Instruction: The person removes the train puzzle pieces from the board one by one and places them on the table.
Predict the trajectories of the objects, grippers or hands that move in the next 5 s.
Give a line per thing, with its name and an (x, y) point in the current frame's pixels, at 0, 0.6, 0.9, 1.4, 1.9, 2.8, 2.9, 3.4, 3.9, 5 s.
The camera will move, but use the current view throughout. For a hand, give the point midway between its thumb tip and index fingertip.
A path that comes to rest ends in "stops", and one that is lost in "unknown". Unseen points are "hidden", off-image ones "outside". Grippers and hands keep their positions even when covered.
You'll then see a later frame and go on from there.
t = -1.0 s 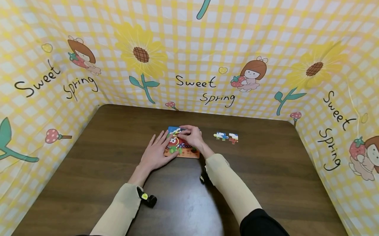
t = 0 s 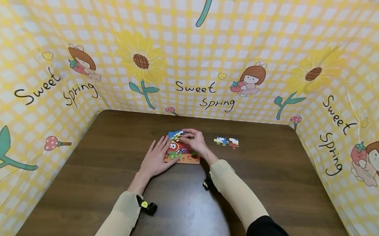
blue sky corner puzzle piece: (178, 136) (193, 133) (200, 132) (209, 136) stops
right hand: (175, 133) (190, 131) (197, 131) (206, 134) (206, 137) (205, 140) (205, 139) (195, 144) (190, 152) (188, 147)

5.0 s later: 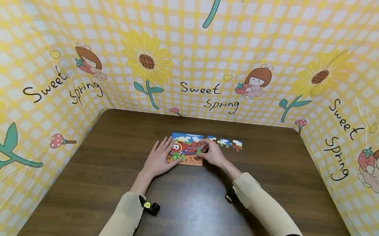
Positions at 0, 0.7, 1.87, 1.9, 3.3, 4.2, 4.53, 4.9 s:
red puzzle piece with green cactus tip: (198, 149) (199, 148) (227, 152) (228, 153) (235, 156) stops
right hand: (191, 148) (193, 146) (223, 151) (224, 152) (230, 155) (231, 157) (230, 153) (229, 149)

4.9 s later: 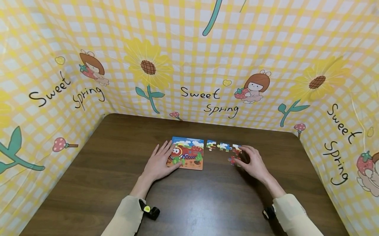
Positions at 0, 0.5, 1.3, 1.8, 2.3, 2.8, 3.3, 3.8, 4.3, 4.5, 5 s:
red puzzle piece with purple train wheels: (188, 154) (188, 154) (188, 154) (188, 154) (188, 154) (187, 154) (187, 153) (187, 152) (187, 152) (188, 152) (203, 152)
right hand: (229, 152) (218, 151) (195, 147) (187, 151) (184, 150) (182, 152) (182, 151) (181, 151) (182, 148) (184, 147) (200, 149)

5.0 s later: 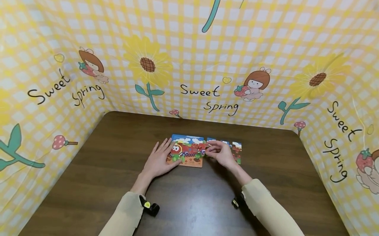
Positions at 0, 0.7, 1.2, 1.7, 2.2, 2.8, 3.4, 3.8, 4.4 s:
red puzzle piece with purple train wheels: (203, 150) (220, 154) (222, 155) stops
right hand: (200, 147) (216, 152) (219, 153) (220, 153) (220, 155) (220, 155) (219, 151) (200, 145) (178, 145)

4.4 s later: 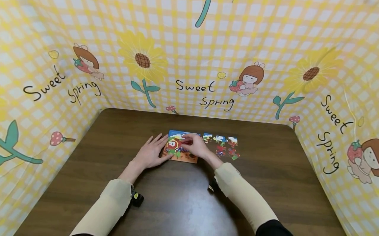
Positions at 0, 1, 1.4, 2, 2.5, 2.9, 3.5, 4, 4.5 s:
train face puzzle piece: (172, 144) (172, 144) (172, 143) (173, 146) (173, 145) (174, 146) (176, 145) (176, 144) (183, 143)
right hand: (175, 141) (172, 143) (169, 144) (166, 145) (169, 144) (170, 146) (174, 143) (173, 143) (180, 142)

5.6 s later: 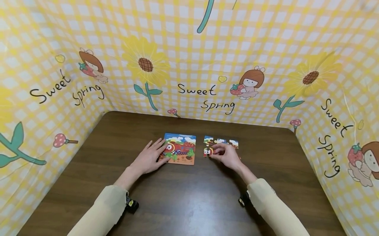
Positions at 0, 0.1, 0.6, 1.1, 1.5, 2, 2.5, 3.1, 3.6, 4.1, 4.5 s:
right hand: (204, 152) (204, 152) (205, 154) (200, 151) (184, 151) (178, 154) stops

